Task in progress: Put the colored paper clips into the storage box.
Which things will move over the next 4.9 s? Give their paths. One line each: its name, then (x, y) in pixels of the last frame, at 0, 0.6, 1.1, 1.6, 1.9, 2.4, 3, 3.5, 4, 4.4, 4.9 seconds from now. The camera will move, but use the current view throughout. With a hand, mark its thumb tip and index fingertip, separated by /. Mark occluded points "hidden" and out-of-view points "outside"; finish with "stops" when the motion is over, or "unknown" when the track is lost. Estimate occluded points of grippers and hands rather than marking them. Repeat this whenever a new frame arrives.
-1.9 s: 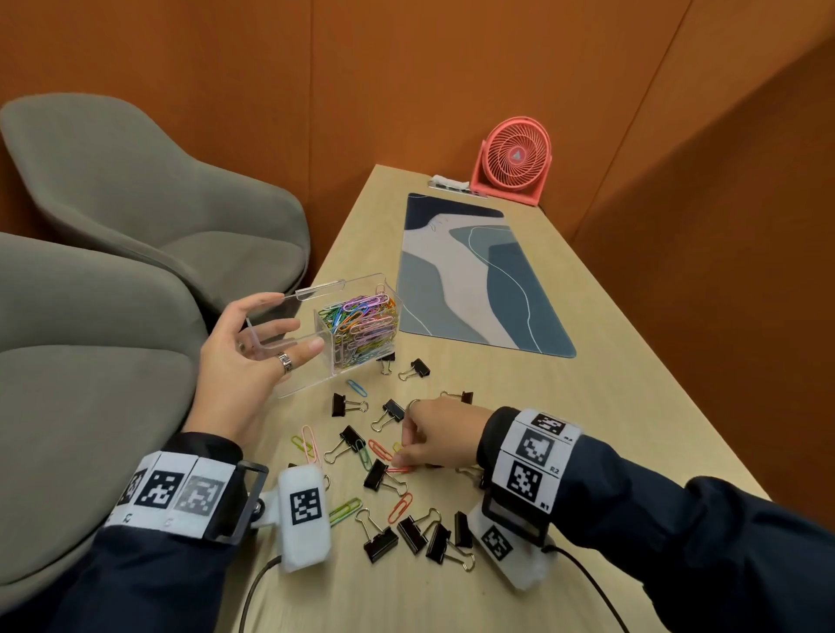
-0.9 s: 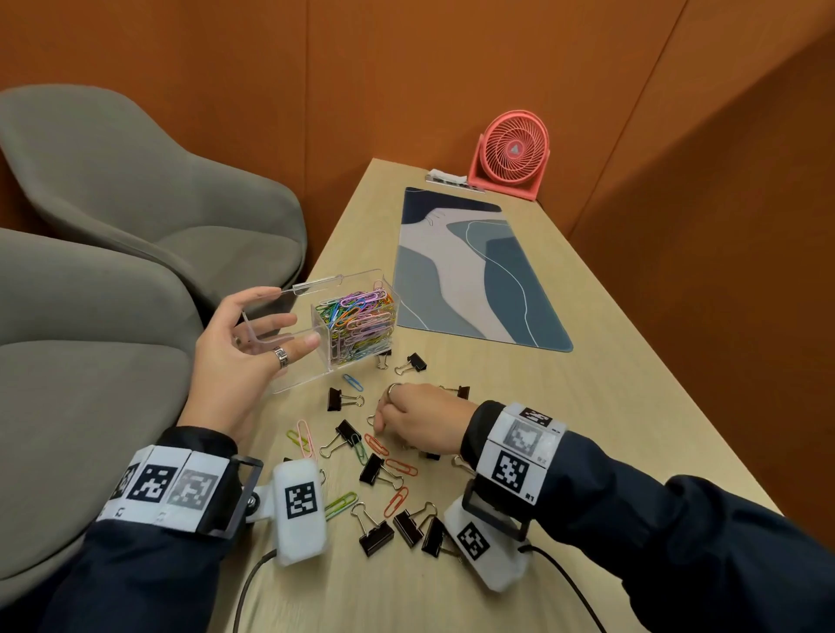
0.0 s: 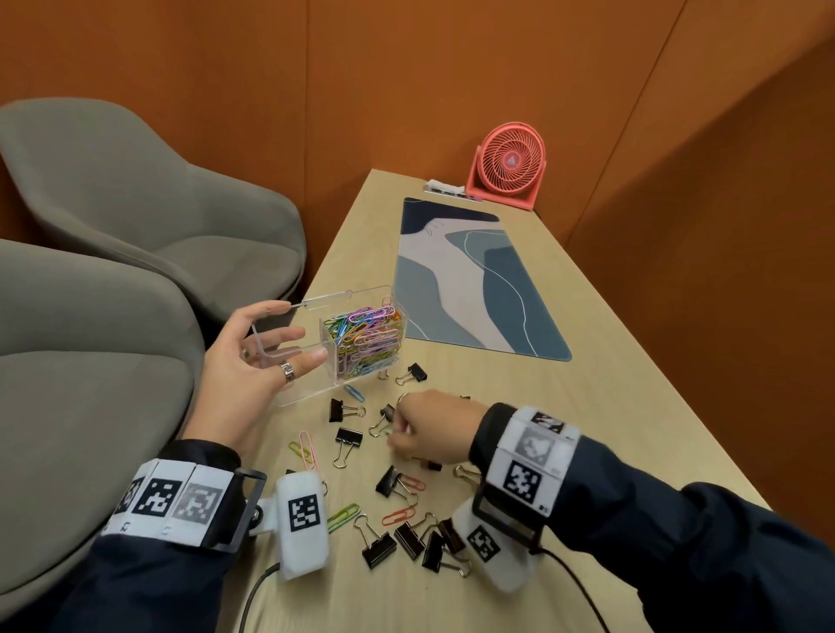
clear plastic storage box: (331, 342) (359, 358) (354, 359) (303, 332) (275, 323) (279, 323) (285, 326) (290, 327) (360, 360) stops
left hand: (326, 356)/(294, 304) (354, 384)/(325, 315) (341, 377)/(321, 314) (291, 351)/(257, 294) (273, 337)/(230, 288) (278, 339)/(235, 291) (282, 337)/(240, 290) (289, 342)/(246, 292) (345, 379)/(325, 311) (358, 385)/(338, 315) (355, 383)/(335, 313)
right hand: (387, 430)/(403, 439) (416, 275)/(412, 292) (384, 324)/(368, 318) (347, 342)/(367, 359) (287, 464)/(321, 448) (304, 443)/(316, 448) (369, 369)/(376, 381) (367, 393)/(388, 392) (384, 305)/(384, 300) (424, 354)/(413, 343) (382, 324)/(368, 312)

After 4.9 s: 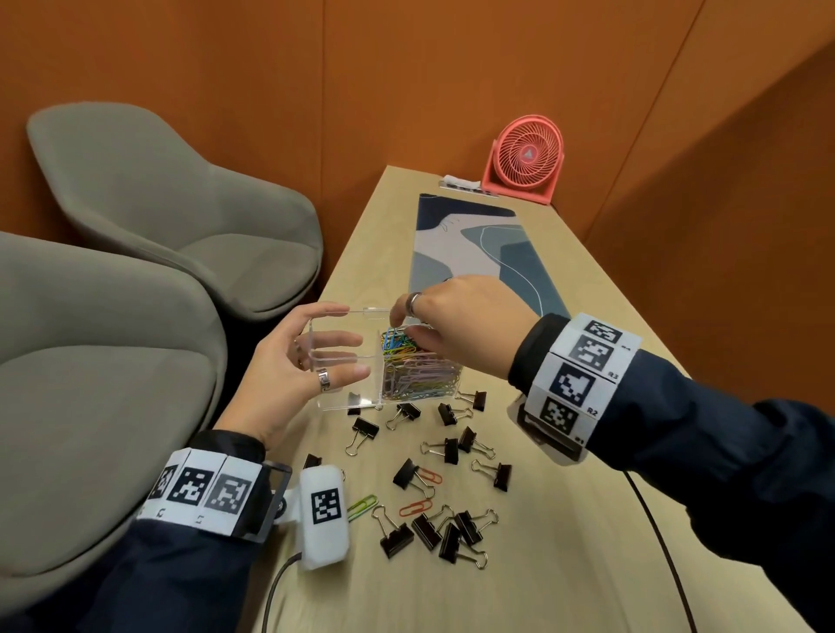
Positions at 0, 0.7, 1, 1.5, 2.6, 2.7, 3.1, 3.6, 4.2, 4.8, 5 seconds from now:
clear plastic storage box: (382, 359) (381, 354) (382, 354) (381, 357) (383, 358) (384, 358) (384, 357) (383, 359) (384, 358) (367, 348) (363, 346)
yellow and pink paper clips: hidden (469, 302) (456, 297) (391, 315) (382, 333) (382, 330) (384, 326) (385, 329) hidden hidden hidden
left hand: (374, 377)/(354, 308) (361, 380)/(347, 307) (364, 379)/(349, 309) (366, 377)/(349, 311) (367, 379)/(353, 311) (369, 379)/(354, 312) (369, 377)/(354, 310) (369, 379)/(355, 311) (368, 380)/(354, 311) (358, 366)/(333, 305) (350, 359)/(327, 302)
right hand: (399, 319)/(385, 307) (455, 271)/(451, 277) (449, 276)/(445, 278) (392, 291)/(384, 293) (394, 333)/(392, 336) (396, 332)/(393, 335) (398, 325)/(393, 328) (399, 327)/(392, 329) (377, 321)/(371, 320) (424, 314)/(441, 327) (429, 419)/(436, 424)

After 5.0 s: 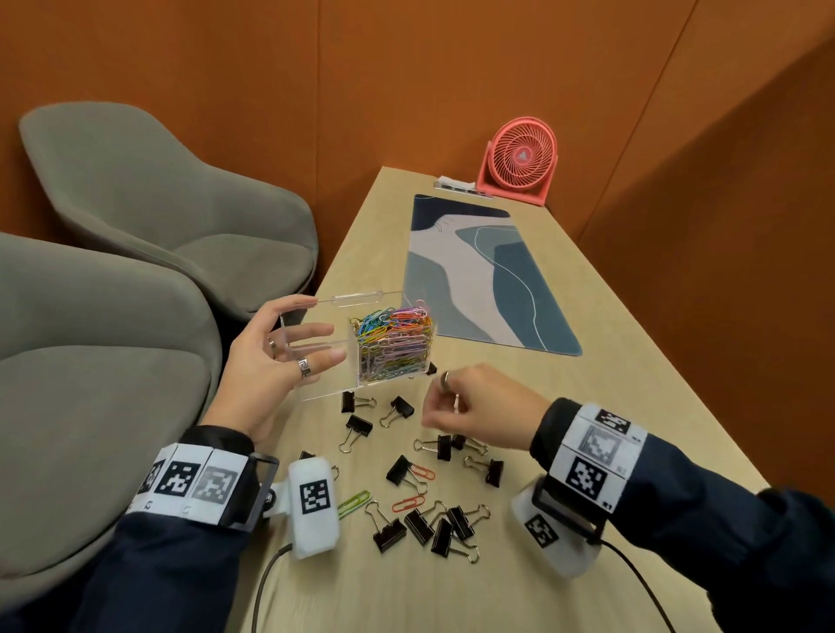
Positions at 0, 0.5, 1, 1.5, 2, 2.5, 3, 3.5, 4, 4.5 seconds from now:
clear plastic storage box: (356, 343) (357, 343) (353, 340) (346, 337) (335, 334) (335, 334) (324, 330) (321, 328) (325, 330) (356, 343)
large green paper clip: (352, 504) (352, 504) (352, 504) (352, 504) (352, 504) (352, 504) (352, 504) (352, 504) (341, 514) (447, 303)
left hand: (344, 356)/(321, 300) (344, 356)/(321, 298) (348, 357)/(318, 299) (332, 351)/(308, 297) (322, 347)/(296, 292) (323, 347)/(297, 293) (312, 342)/(285, 289) (308, 342)/(279, 290) (310, 344)/(282, 290) (345, 358)/(321, 297)
right hand: (422, 416)/(429, 421) (413, 467)/(414, 468) (419, 448)/(412, 439) (382, 482)/(393, 480) (400, 502)/(403, 499) (418, 510)/(413, 509) (408, 445)/(415, 443) (358, 460)/(348, 483) (346, 513)/(363, 507) (444, 312)/(450, 325)

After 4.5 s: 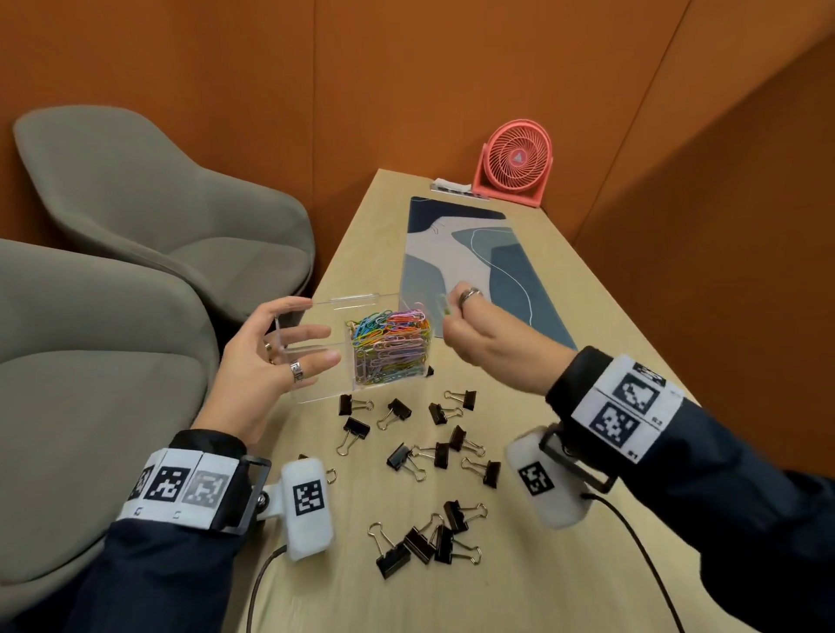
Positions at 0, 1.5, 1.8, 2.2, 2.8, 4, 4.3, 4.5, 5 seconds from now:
clear plastic storage box: (354, 346) (377, 359) (379, 360) (380, 360) (383, 361) (383, 363) (382, 363) (381, 362) (373, 357)
large green paper clip: (444, 305) hidden hidden (391, 326) (386, 329) (376, 330) (376, 329) (374, 327) (370, 325)
left hand: (343, 361)/(318, 300) (363, 379)/(346, 311) (364, 383)/(349, 314) (364, 381)/(349, 314) (366, 383)/(351, 316) (369, 383)/(354, 316) (368, 381)/(353, 316) (369, 381)/(354, 315) (362, 377)/(344, 312)
right hand: (441, 314)/(447, 327) (377, 315)/(383, 305) (375, 324)/(390, 310) (395, 310)/(401, 308) (444, 268)/(437, 284) (438, 289)/(415, 289) (423, 307)/(388, 292) (404, 321)/(391, 298) (404, 321)/(391, 318)

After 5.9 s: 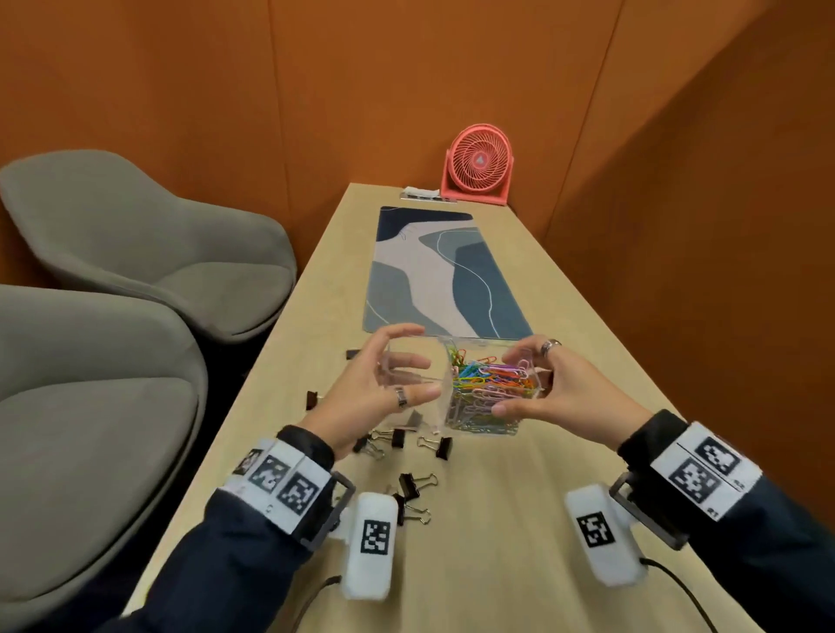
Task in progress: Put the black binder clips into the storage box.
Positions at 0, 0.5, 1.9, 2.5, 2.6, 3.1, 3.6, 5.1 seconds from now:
clear plastic storage box: (459, 384) (554, 413) (550, 408) (551, 407) (550, 405) (563, 393) (563, 393) (568, 405)
black binder clip: hidden hidden (299, 396) (309, 392) (310, 391) (319, 388) (349, 427) hidden
black binder clip: (321, 420) (321, 420) (321, 420) (321, 420) (322, 409) (324, 369) (363, 414) (526, 373)
black binder clip: (444, 448) (444, 448) (444, 448) (444, 448) (444, 448) (444, 448) (444, 420) hidden
left hand: (444, 392)/(425, 329) (404, 415)/(407, 390) (321, 382)/(334, 367) (322, 421)/(319, 407) (323, 413)/(321, 405) (344, 355)/(341, 364) (367, 379)/(388, 397) (521, 365)/(521, 365)
right hand: (490, 411)/(503, 364) (573, 432)/(593, 395) (566, 427)/(588, 396) (566, 428)/(588, 396) (568, 428)/(590, 396) (456, 419)/(466, 395) (434, 431)/(446, 415) (553, 423)/(562, 375)

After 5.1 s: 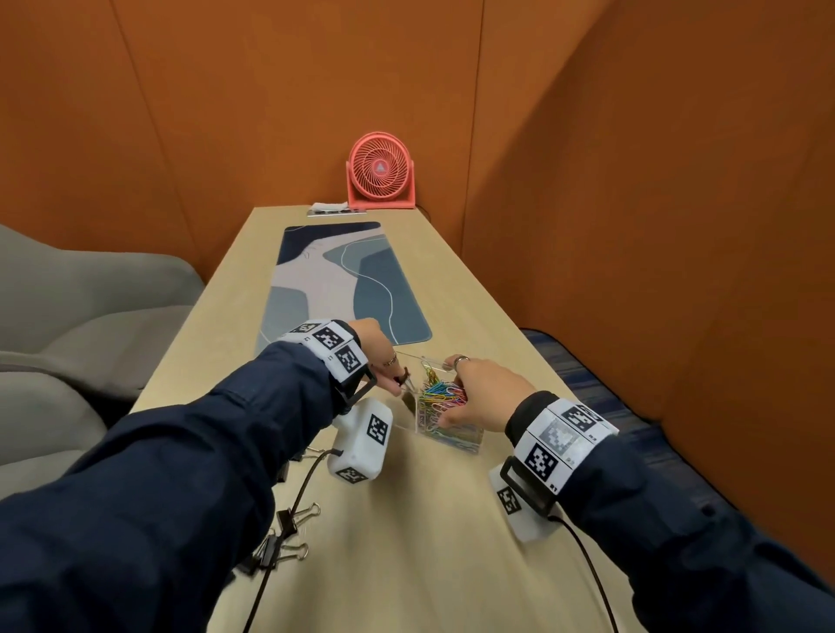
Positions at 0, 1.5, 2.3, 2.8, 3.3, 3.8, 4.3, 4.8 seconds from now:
clear plastic storage box: (437, 403) (400, 399) (400, 399) (400, 399) (400, 399) (400, 399) (419, 406) (431, 408)
black binder clip: hidden (198, 447) (219, 420) (197, 428) (211, 424) (285, 392) (384, 369) hidden
black binder clip: hidden (311, 440) (228, 416) (212, 426) (224, 424) (294, 390) (392, 372) hidden
black binder clip: (317, 409) (317, 409) (313, 409) (310, 408) (258, 388) (304, 383) (399, 370) (397, 379)
left hand: (399, 371)/(396, 372) (182, 450)/(203, 437) (227, 379)/(258, 393) (211, 389)/(240, 399) (223, 385)/(246, 397) (298, 380)/(320, 373) (396, 362)/(403, 362) (423, 375)/(404, 377)
right hand: (434, 423)/(444, 372) (310, 450)/(306, 447) (211, 387)/(212, 373) (315, 416)/(320, 407) (254, 397)/(256, 374) (373, 406)/(396, 338) (426, 421)/(435, 375) (423, 423)/(433, 373)

